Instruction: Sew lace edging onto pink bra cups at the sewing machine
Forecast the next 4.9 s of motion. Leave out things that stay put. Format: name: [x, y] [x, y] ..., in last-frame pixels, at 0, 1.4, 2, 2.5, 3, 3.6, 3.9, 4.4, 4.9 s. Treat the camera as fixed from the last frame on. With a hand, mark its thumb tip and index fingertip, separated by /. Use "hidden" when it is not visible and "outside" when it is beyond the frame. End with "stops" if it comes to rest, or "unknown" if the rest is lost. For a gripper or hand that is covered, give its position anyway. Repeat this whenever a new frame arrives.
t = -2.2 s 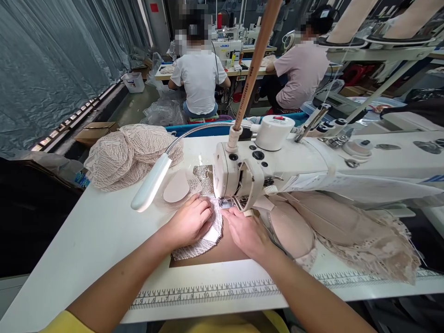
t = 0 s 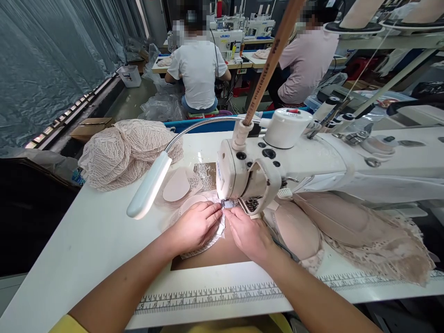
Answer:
pink bra cup with lace: [200, 222] [196, 211] [198, 207] [198, 206] [197, 204] [197, 201] [196, 199] [194, 203] [196, 219]
left hand: [219, 224]/[226, 213] [215, 228]/[223, 219] [216, 224]/[225, 214] [217, 223]/[223, 207] [218, 224]/[224, 212] [216, 217]/[224, 210] [215, 214]/[224, 205] [215, 221]/[213, 208] [221, 231]/[225, 221]
right hand: [233, 218]/[223, 209] [233, 221]/[221, 213] [235, 220]/[223, 211] [237, 225]/[225, 220] [236, 230]/[224, 230] [237, 221]/[224, 213] [237, 219]/[222, 208] [235, 218]/[225, 210] [237, 224]/[225, 221]

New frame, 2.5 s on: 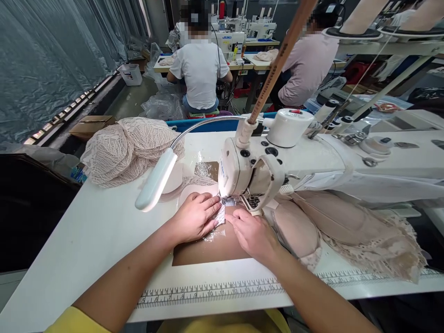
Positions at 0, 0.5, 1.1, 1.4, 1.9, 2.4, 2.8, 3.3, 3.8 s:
pink bra cup with lace: [200, 203] [199, 202] [198, 199] [197, 196] [195, 201] [197, 216] [197, 212] [196, 207] [190, 197]
left hand: [218, 220]/[224, 205] [219, 221]/[225, 210] [217, 214]/[225, 208] [217, 212]/[225, 203] [216, 219]/[214, 206] [222, 228]/[226, 218] [222, 226]/[226, 210] [220, 220]/[225, 207] [214, 209]/[219, 200]
right hand: [237, 222]/[225, 218] [236, 228]/[225, 227] [237, 219]/[225, 211] [237, 217]/[223, 206] [236, 216]/[226, 208] [237, 222]/[226, 219] [238, 227]/[226, 223] [238, 228]/[226, 224] [229, 218]/[222, 209]

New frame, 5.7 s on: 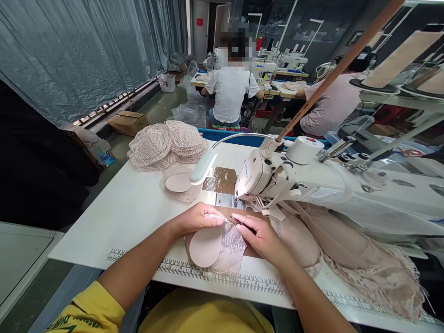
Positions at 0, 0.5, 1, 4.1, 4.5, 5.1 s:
pink bra cup with lace: [214, 248] [212, 249] [211, 253] [225, 247] [222, 248] [218, 238]
dark metal thread snips: [241, 225] [233, 224] [230, 224] [244, 225] stops
left hand: [224, 223]/[225, 223] [225, 225]/[224, 230] [226, 229]/[210, 230] [226, 228]/[228, 229] [225, 229]/[226, 229] [205, 215]/[194, 222]
right hand: [238, 226]/[231, 216] [227, 225]/[222, 222] [226, 227]/[221, 224] [238, 226]/[241, 234] [236, 226]/[235, 233] [236, 224]/[232, 212]

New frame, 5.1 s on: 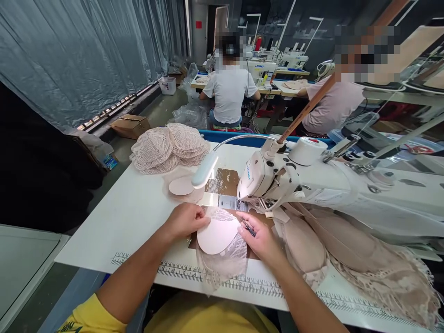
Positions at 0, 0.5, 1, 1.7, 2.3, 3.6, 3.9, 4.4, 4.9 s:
pink bra cup with lace: [221, 240] [220, 254] [221, 258] [220, 256] [217, 255] [242, 261] stops
pink bra cup with lace: [183, 186] [183, 186] [183, 186] [183, 186] [198, 195] [199, 252] [201, 252] [203, 249] [204, 250]
dark metal thread snips: [248, 228] [246, 236] [243, 234] [239, 231] [225, 245] [236, 216] [236, 219] [236, 222] [231, 225]
left hand: [208, 218]/[197, 225] [224, 225]/[224, 222] [230, 230]/[224, 232] [231, 231]/[225, 235] [209, 195]/[206, 191] [222, 228]/[218, 230] [221, 229]/[219, 231] [224, 228]/[220, 230] [226, 231]/[216, 234]
right hand: [239, 226]/[235, 214] [237, 237]/[239, 243] [233, 232]/[236, 238] [232, 233]/[227, 227] [229, 246]/[219, 235] [231, 218]/[227, 215] [230, 224]/[226, 217] [232, 223]/[226, 219] [225, 225]/[223, 227]

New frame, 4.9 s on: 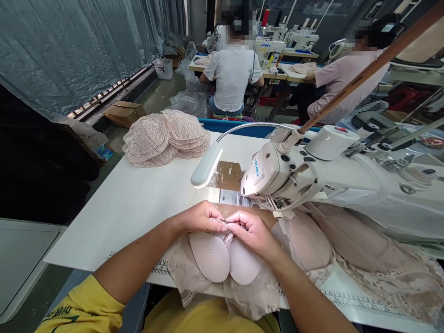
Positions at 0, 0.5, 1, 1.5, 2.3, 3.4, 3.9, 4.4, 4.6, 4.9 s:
pink bra cup with lace: [248, 264] [250, 276] [250, 274] [250, 274] [250, 274] [238, 257] [160, 126] [185, 129] stops
pink bra cup with lace: [206, 256] [199, 245] [203, 245] [203, 245] [208, 248] [200, 241] [132, 130] [146, 137] stops
dark metal thread snips: [234, 224] [237, 233] [236, 220] [235, 223] [234, 219] [273, 244] [185, 137] [197, 178] [221, 226] [311, 256]
left hand: [229, 231]/[218, 233] [204, 226]/[201, 224] [223, 225]/[219, 224] [226, 225]/[216, 228] [220, 203]/[222, 217] [197, 230]/[201, 230] [102, 118]/[108, 115] [163, 146]/[155, 124] [163, 164]/[161, 151] [219, 240]/[221, 233]
right hand: [228, 223]/[225, 225] [228, 229]/[231, 238] [228, 221]/[225, 216] [227, 224]/[224, 219] [226, 222]/[225, 221] [258, 242]/[258, 250] [174, 137]/[170, 130] [198, 181]/[186, 173] [233, 231]/[219, 228] [312, 261]/[308, 252]

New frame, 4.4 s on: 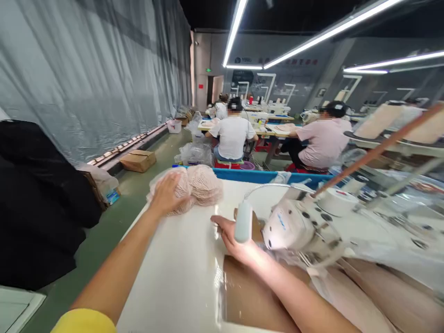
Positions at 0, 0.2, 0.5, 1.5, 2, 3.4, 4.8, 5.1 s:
dark metal thread snips: [221, 228] [253, 290] outside hidden hidden hidden outside outside
pink bra cup with lace: hidden hidden hidden [209, 332] [160, 261] stops
left hand: [188, 196]/[181, 177] [189, 214]/[184, 200] [257, 310]/[254, 300] outside outside outside/[224, 279] outside outside
right hand: [222, 232]/[210, 223] [268, 296]/[252, 292] outside/[362, 330] outside outside outside outside outside

